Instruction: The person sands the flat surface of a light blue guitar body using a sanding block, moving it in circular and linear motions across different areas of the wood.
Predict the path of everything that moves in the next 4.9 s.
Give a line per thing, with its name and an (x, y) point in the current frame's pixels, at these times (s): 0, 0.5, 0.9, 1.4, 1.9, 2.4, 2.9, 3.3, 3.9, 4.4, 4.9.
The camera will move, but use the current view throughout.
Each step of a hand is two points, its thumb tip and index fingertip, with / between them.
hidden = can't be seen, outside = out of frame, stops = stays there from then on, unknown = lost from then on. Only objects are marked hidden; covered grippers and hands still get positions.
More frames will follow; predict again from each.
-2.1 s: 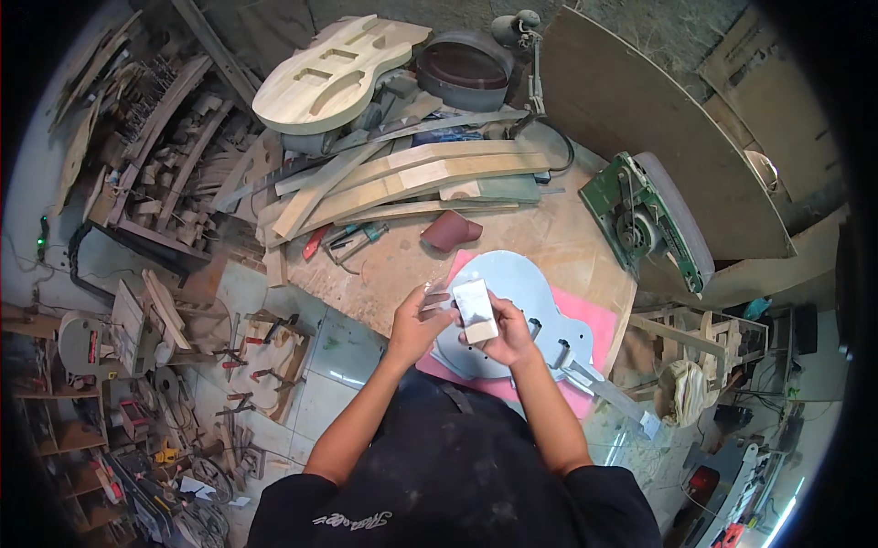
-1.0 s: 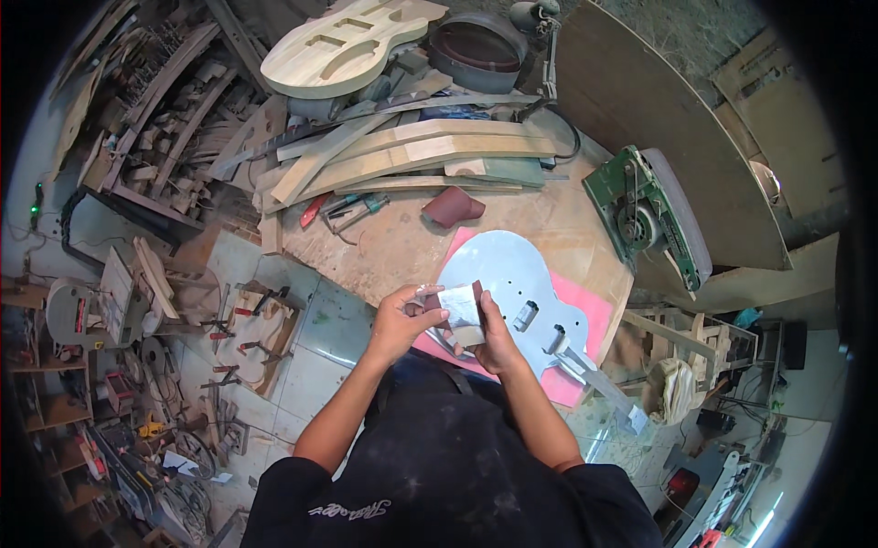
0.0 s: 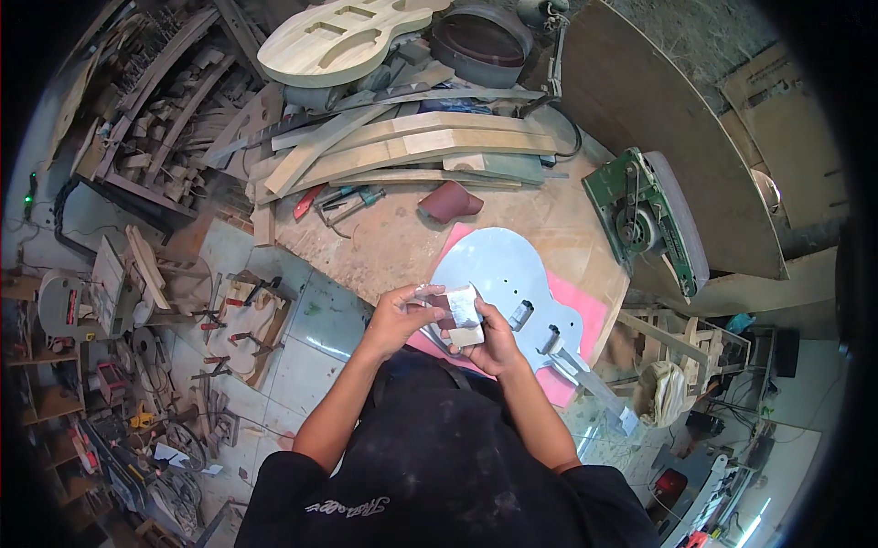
wooden sanding block wrapped in sandpaper: (464, 315) (456, 313) (452, 283) (478, 249) (480, 260) (455, 289) (472, 271) (476, 264) (463, 262) (450, 269) (477, 239)
left hand: (443, 314)/(442, 288) (435, 317)/(421, 296) (447, 336)/(427, 285) (447, 339)/(429, 286) (446, 338)/(429, 287) (440, 339)/(428, 287) unknown
right hand: (480, 296)/(449, 298) (458, 317)/(449, 304) (456, 293)/(447, 277) (472, 270)/(467, 254) (473, 276)/(469, 257) (462, 303)/(453, 284) (471, 289)/(463, 270) (474, 289)/(465, 271) (467, 275)/(463, 254) (455, 281)/(450, 264) (469, 258)/(468, 242)

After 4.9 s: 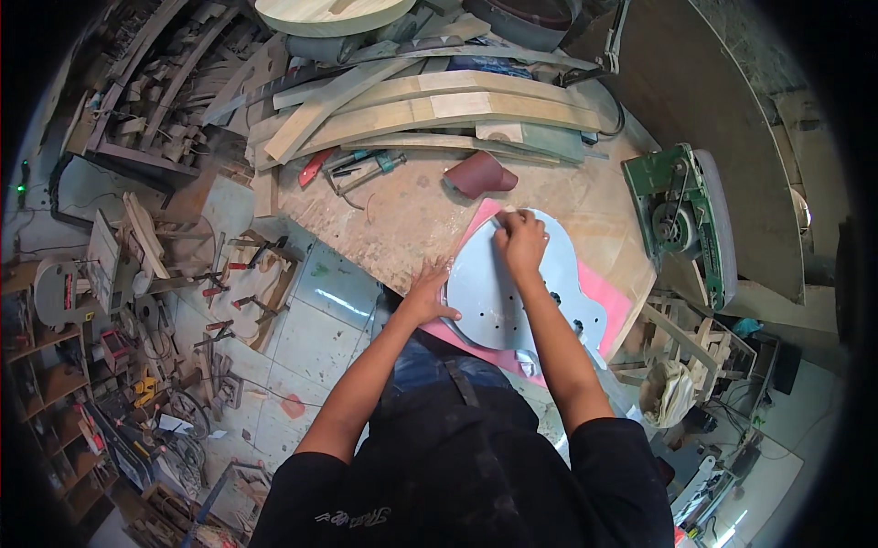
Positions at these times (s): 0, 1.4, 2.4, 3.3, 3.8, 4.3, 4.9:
wooden sanding block wrapped in sandpaper: (506, 218) (473, 254) (513, 223) (472, 266) (483, 248) (526, 222) (467, 249)
right hand: (496, 239)/(496, 220) (478, 270)/(475, 250) (507, 240)/(509, 222) (476, 281)/(476, 260) (492, 262)/(489, 242) (513, 241)/(513, 223) (472, 262)/(471, 244)

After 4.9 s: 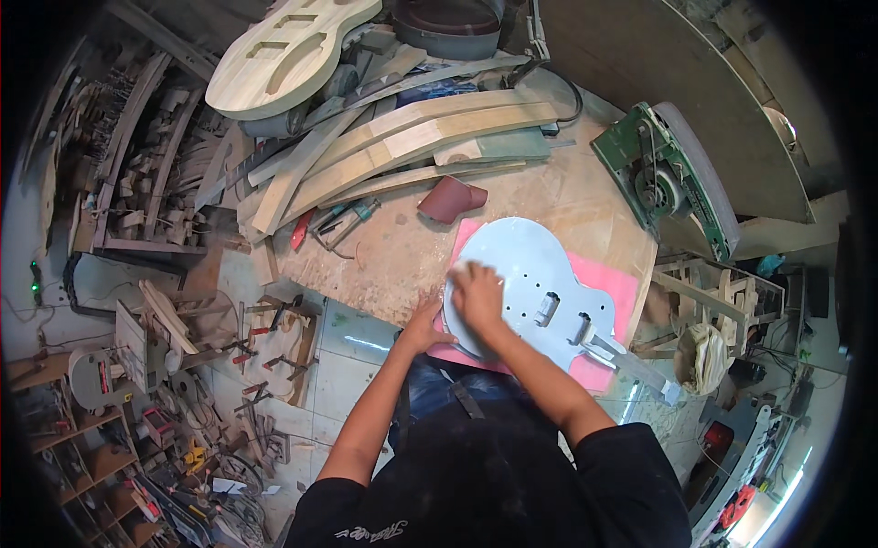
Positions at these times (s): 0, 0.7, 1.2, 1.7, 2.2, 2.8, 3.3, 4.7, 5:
wooden sanding block wrapped in sandpaper: (460, 271) (525, 238) (531, 257) (502, 260) (474, 283) (510, 238) (504, 247) (508, 279) (508, 280)
left hand: (454, 343)/(445, 292) (455, 343)/(447, 296) (456, 343)/(448, 293) (454, 342)/(447, 295) (455, 342)/(448, 293) (464, 341)/(450, 293) (462, 343)/(462, 277) stops
right hand: (468, 282)/(462, 265) (521, 249)/(520, 232) (523, 276)/(527, 257) (503, 274)/(505, 255) (484, 295)/(477, 277) (506, 260)/(504, 241) (503, 267)/(500, 249) (504, 290)/(501, 273) (504, 292)/(502, 275)

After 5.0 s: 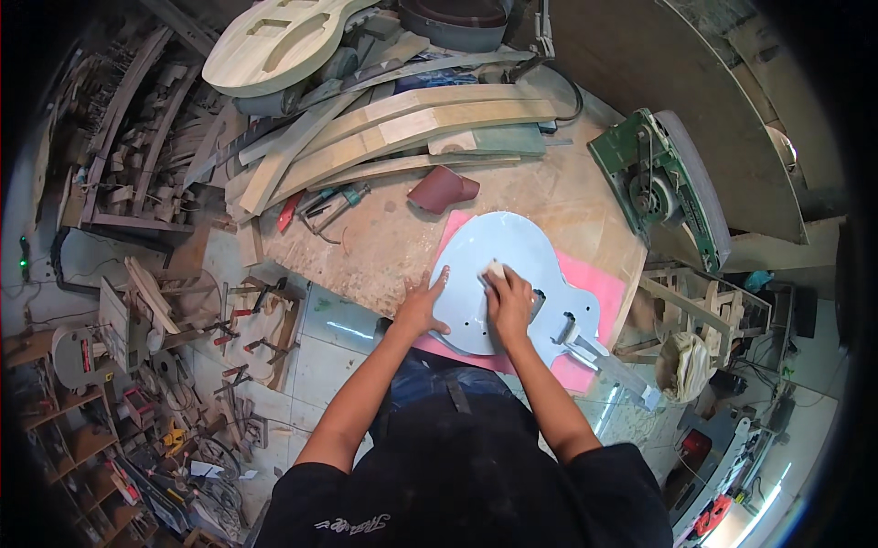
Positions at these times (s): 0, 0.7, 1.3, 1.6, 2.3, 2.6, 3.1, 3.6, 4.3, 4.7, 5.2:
wooden sanding block wrapped in sandpaper: (494, 274) (496, 234) (490, 274) (541, 238) (559, 337) (534, 313) (498, 223) (462, 253) (470, 242) (455, 254) (448, 265)
right hand: (489, 286)/(488, 269) (491, 253)/(492, 236) (487, 289)/(485, 270) (535, 239)/(544, 224) (550, 341)/(557, 331) (526, 322)/(535, 308) (491, 241)/(490, 223) (467, 266)/(464, 246) (470, 253)/(469, 235) (461, 262)/(458, 245) (458, 276)/(451, 259)

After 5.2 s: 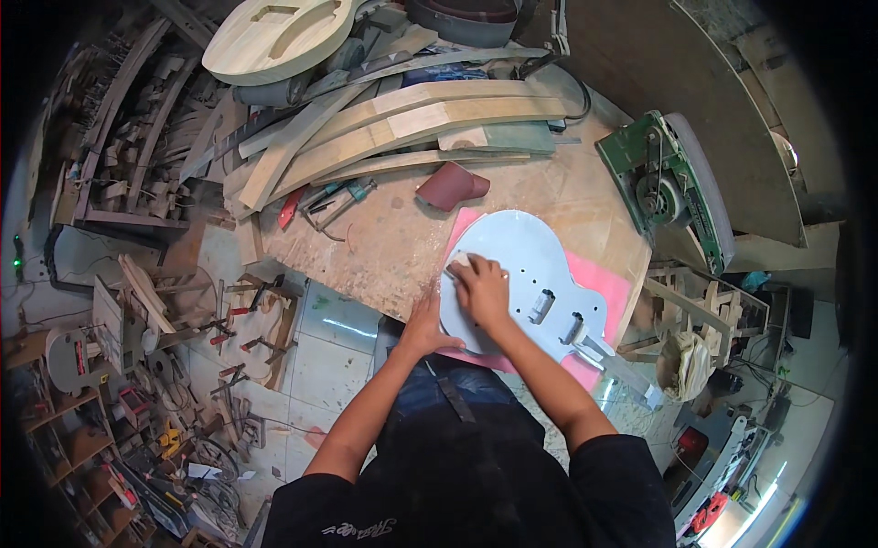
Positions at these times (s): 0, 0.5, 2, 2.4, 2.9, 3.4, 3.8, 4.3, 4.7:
wooden sanding block wrapped in sandpaper: (458, 264) (498, 231) (488, 232) (491, 224) (487, 233) (467, 260) (464, 263) (485, 240) (485, 246)
left hand: (463, 348)/(433, 280) (462, 346)/(435, 278) (451, 342)/(442, 281) stops
right hand: (467, 276)/(462, 258) (494, 250)/(490, 231) (482, 251)/(478, 233) (481, 246)/(477, 227) (480, 252)/(478, 232) (472, 274)/(466, 254) (471, 278)/(463, 257) (484, 263)/(477, 243) (486, 266)/(479, 248)

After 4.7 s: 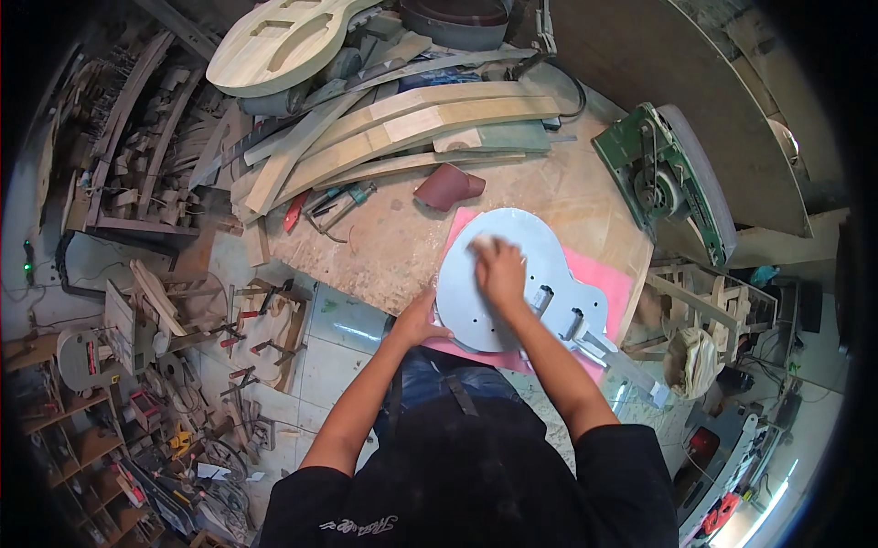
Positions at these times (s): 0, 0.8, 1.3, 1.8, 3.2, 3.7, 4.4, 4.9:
wooden sanding block wrapped in sandpaper: (480, 244) (461, 294) (491, 276) (516, 264) (539, 256) (538, 258) (508, 299) (527, 277)
left hand: (450, 337)/(441, 282) (449, 338)/(439, 284) (449, 338)/(439, 285) (450, 336)/(441, 275) (455, 331)/(458, 268) stops
right hand: (482, 264)/(475, 247) (466, 308)/(459, 291) (492, 296)/(490, 277) (508, 287)/(507, 271) (529, 277)/(534, 260) (527, 279)/(532, 262) (508, 311)/(513, 295) (520, 296)/(522, 279)

